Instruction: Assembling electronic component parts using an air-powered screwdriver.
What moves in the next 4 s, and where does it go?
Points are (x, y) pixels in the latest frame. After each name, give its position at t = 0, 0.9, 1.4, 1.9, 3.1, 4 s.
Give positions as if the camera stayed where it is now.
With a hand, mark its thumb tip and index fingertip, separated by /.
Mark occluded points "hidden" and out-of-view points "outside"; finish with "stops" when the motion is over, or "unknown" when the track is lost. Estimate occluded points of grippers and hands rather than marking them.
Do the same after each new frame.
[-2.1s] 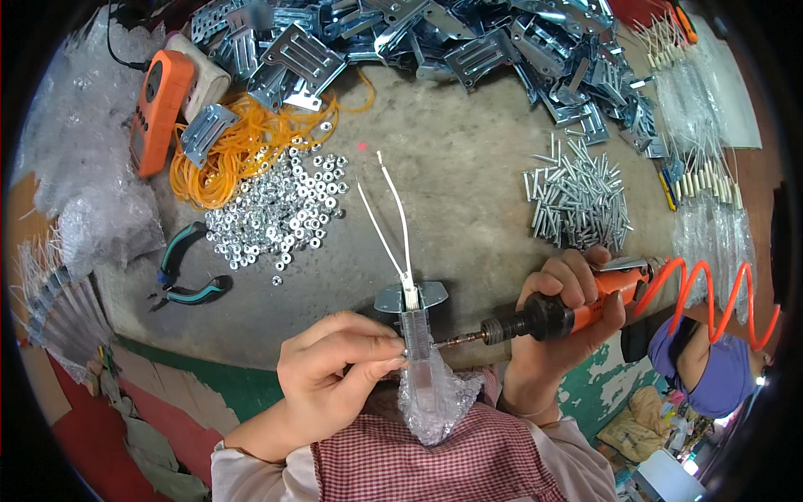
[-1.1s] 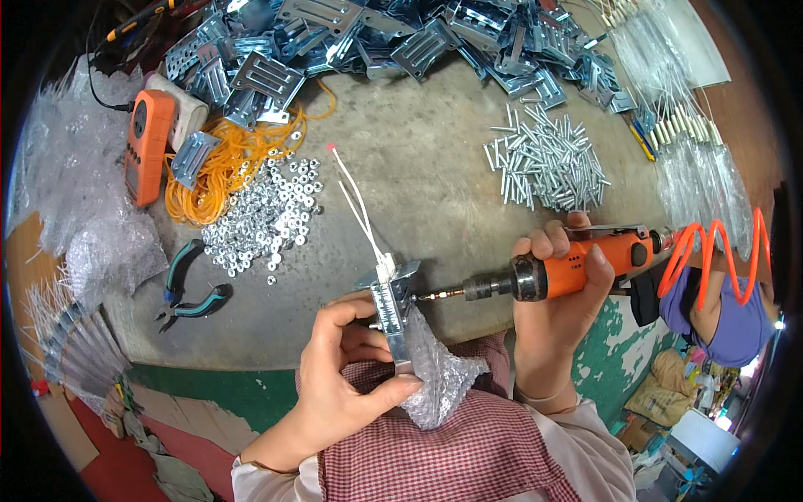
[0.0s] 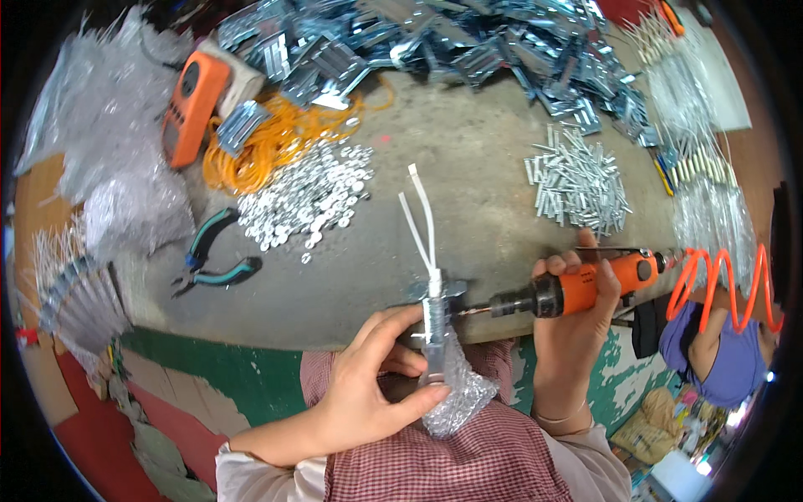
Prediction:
orange air screwdriver: (577, 289) (589, 266) (589, 269) (577, 276) (587, 279) (658, 233)
bubble-wrapped heating element with white wires: (444, 358) (456, 343) (460, 350) (439, 351) (441, 347) (477, 376)
left hand: (441, 386)/(417, 308) (417, 306)/(411, 296) (418, 326)/(417, 314) (401, 317)/(402, 310) (437, 371)/(399, 275) (382, 371)/(441, 350)
right hand: (612, 264)/(588, 232) (619, 240)/(596, 216) (620, 244)/(596, 220) (614, 249)/(589, 238) (628, 252)/(601, 228) (494, 384)/(532, 345)

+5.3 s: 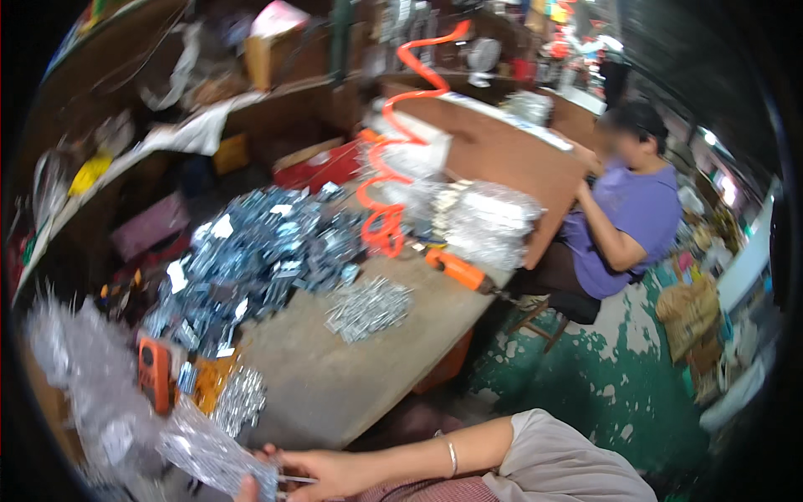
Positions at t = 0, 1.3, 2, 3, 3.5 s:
bubble-wrapped heating element with white wires: (221, 457) (181, 408) (188, 349) (168, 379) (232, 406)
yellow rubber band: hidden (206, 379) (224, 285) (216, 353) hidden
left hand: (247, 471)/(250, 449) (232, 442)/(194, 407) (216, 392)/(206, 362) (209, 424)/(201, 406) (230, 431)/(210, 391)
right hand: (287, 499)/(259, 470) (214, 398)/(209, 391) (227, 275)/(230, 283) (270, 364)/(217, 339) (268, 402)/(248, 379)

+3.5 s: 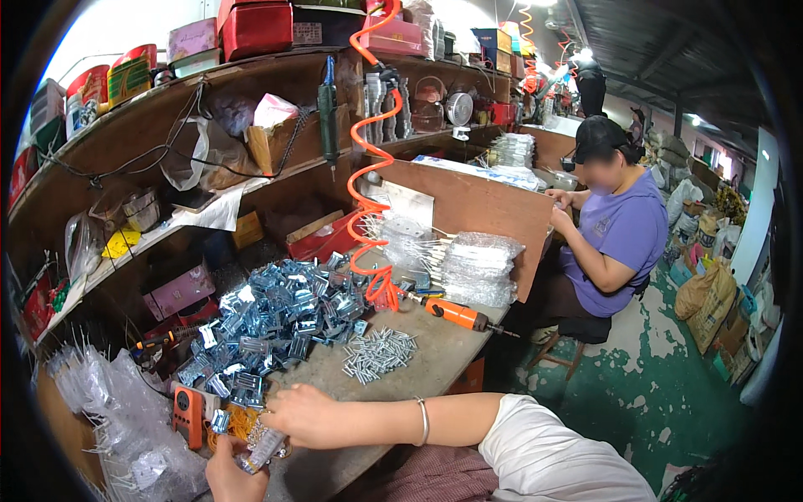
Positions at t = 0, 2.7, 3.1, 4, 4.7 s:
right hand: (292, 442)/(273, 423) (307, 469)/(299, 468) (313, 471)/(306, 469) (327, 471)/(321, 474) (319, 477)/(312, 481)

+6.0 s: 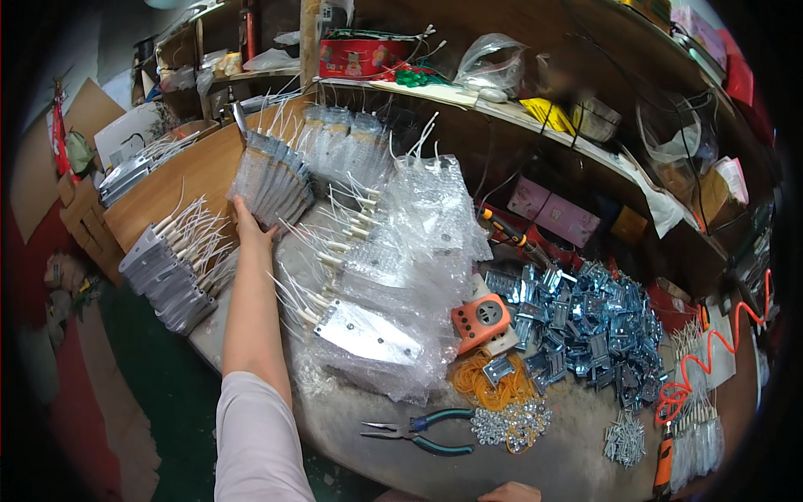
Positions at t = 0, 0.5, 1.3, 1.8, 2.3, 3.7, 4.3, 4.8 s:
bubble-wrapped heating element with white wires: (373, 338) (373, 338) (478, 410) (537, 443) (509, 475) hidden (485, 492) outside
left hand: (234, 192)/(244, 203) (309, 279)/(299, 242) (435, 458)/(465, 416) (569, 463)/(569, 405) (540, 471)/(552, 446) (510, 466)/(514, 448) (514, 480)/(514, 452) outside/(529, 500)
right hand: outside/(488, 500) outside/(483, 501) outside (565, 493)/(545, 470) (619, 420)/(632, 401) (599, 383)/(609, 361) (581, 414)/(585, 396) (583, 464)/(589, 456)

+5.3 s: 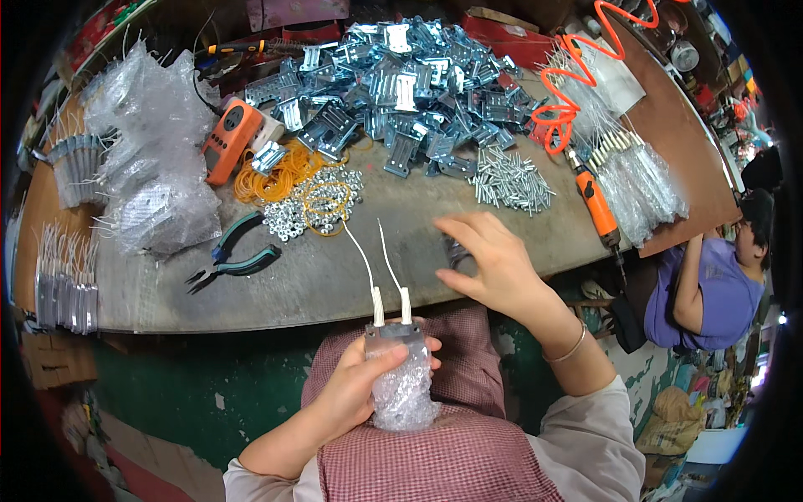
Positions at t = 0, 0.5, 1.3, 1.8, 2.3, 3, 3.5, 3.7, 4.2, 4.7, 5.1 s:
bubble-wrapped heating element with white wires: (400, 374) (413, 364) (390, 344) (412, 344) (422, 346) (424, 353) (418, 325) (428, 280) (433, 294) (429, 299) (426, 295)
slotted metal bracket: (457, 251) (409, 298) (373, 284) (404, 288) (409, 282) (414, 288) (406, 256) (435, 227) (436, 222) (434, 222) (431, 218)
slotted metal bracket: hidden hidden hidden hidden hidden hidden hidden hidden hidden (360, 174) (381, 238)
silver screws: hidden hidden (538, 216) (532, 220) (452, 293) (411, 307) hidden hidden hidden hidden hidden
left hand: (408, 347)/(421, 326) (422, 326)/(430, 321) (347, 287)/(402, 305) (381, 289)/(423, 309) (399, 286)/(430, 295) (420, 315)/(430, 297) (414, 286)/(414, 261) (434, 275)/(414, 244) (335, 116)/(327, 95) (340, 179)/(355, 157) (380, 240)/(383, 229)
right hand: (455, 262)/(445, 221) (426, 286)/(434, 276) (535, 221)/(541, 216) (536, 226)/(539, 220) (464, 302)/(464, 291) (430, 310)/(426, 299) (419, 315)/(428, 265) (416, 306)/(440, 228) (431, 283)/(444, 224) (416, 289)/(437, 228) (417, 293)/(439, 225)

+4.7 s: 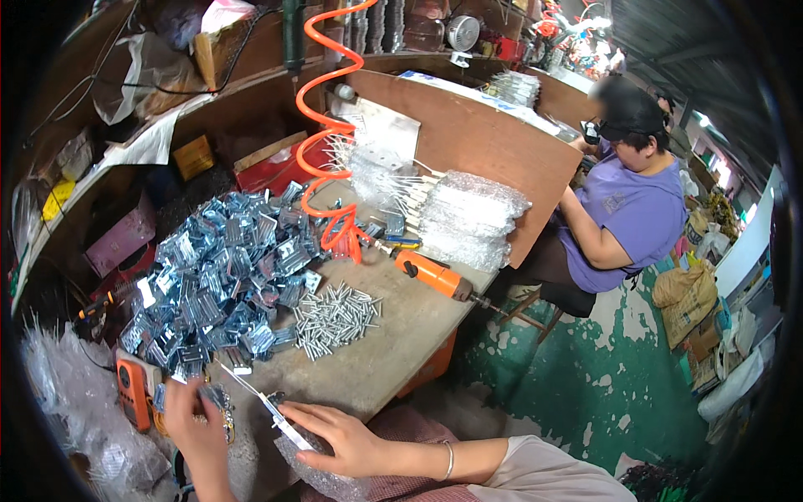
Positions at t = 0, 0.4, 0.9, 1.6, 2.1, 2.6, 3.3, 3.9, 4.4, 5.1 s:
orange air screwdriver: (432, 275) (432, 275) (432, 275) (432, 275) (432, 275) (435, 263) (376, 342) (345, 370) stops
bubble-wrapped heating element with white wires: (314, 458) (309, 458) (318, 457) (306, 453) (311, 470) (309, 465) (304, 471) (299, 466) (298, 461) (305, 463)
slotted metal bracket: (279, 403) (273, 401) (274, 400) (273, 399) (275, 415) (274, 417) (270, 425) (274, 425) stops
slotted metal bracket: (211, 395) (261, 427) (260, 426) (259, 412) (265, 423) (264, 427) stops
left hand: (202, 405)/(198, 387) (259, 430)/(259, 418) (250, 430)/(246, 427) (270, 433)/(252, 416) (294, 455)/(269, 434) (292, 459)/(269, 436) (281, 467)/(261, 446) (302, 466)/(269, 442) (304, 463)/(272, 439) (308, 461)/(275, 438)
right hand: (301, 455)/(283, 406) (303, 458)/(282, 404) (303, 453)/(285, 400) (295, 452)/(280, 402) (308, 475)/(285, 420) (443, 279)/(443, 249) (369, 349)/(349, 331) (351, 342)/(336, 336) stops

